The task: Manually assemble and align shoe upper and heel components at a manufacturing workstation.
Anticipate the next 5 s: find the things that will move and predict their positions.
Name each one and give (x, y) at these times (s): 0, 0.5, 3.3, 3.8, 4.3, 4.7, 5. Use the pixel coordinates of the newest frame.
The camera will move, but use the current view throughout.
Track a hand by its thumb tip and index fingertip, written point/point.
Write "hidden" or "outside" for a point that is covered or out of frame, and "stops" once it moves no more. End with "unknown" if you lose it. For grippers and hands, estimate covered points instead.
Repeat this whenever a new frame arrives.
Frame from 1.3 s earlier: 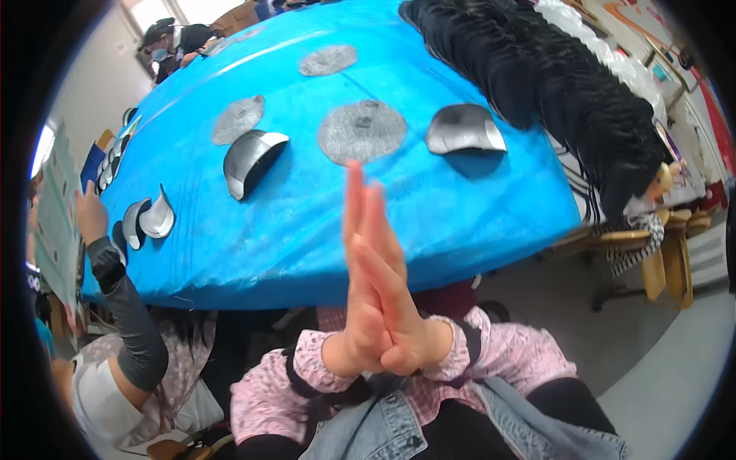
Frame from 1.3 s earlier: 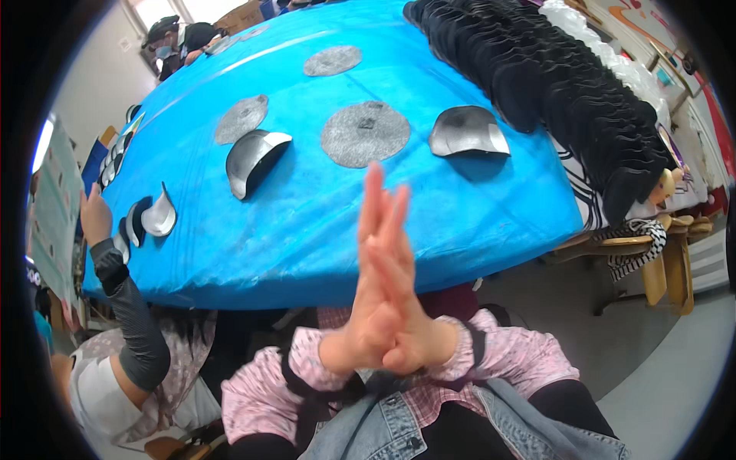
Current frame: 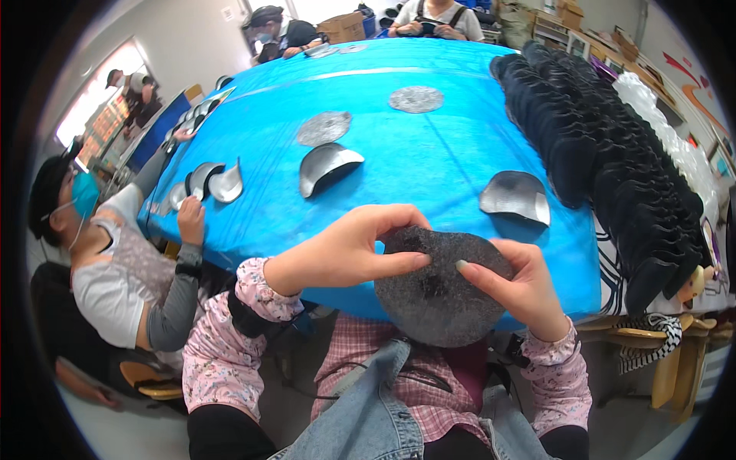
round grey and black fabric shoe piece: (443, 286) (415, 247) (421, 237) (421, 237) (421, 237) (421, 237) (418, 258)
left hand: (423, 263)/(426, 234) (248, 199)/(311, 172) (250, 223)/(254, 212) (312, 214)/(316, 197) (317, 216)/(323, 197) (356, 234)/(371, 212) (329, 241)/(346, 222)
right hand: (462, 272)/(458, 243) (442, 226)/(441, 215) unknown

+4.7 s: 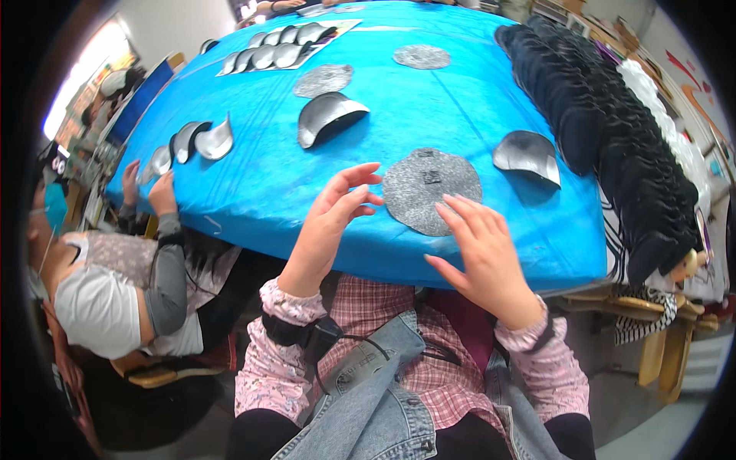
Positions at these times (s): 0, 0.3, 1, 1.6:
round grey and black fabric shoe piece: (431, 191) (427, 216) (403, 232) (429, 236)
left hand: (363, 188)/(377, 165) (331, 197)/(347, 176) (345, 198)/(381, 192) (358, 215)/(384, 190)
right hand: (445, 246)/(447, 209) (440, 260)/(428, 239) (455, 229)/(458, 213) (470, 240)/(479, 220)

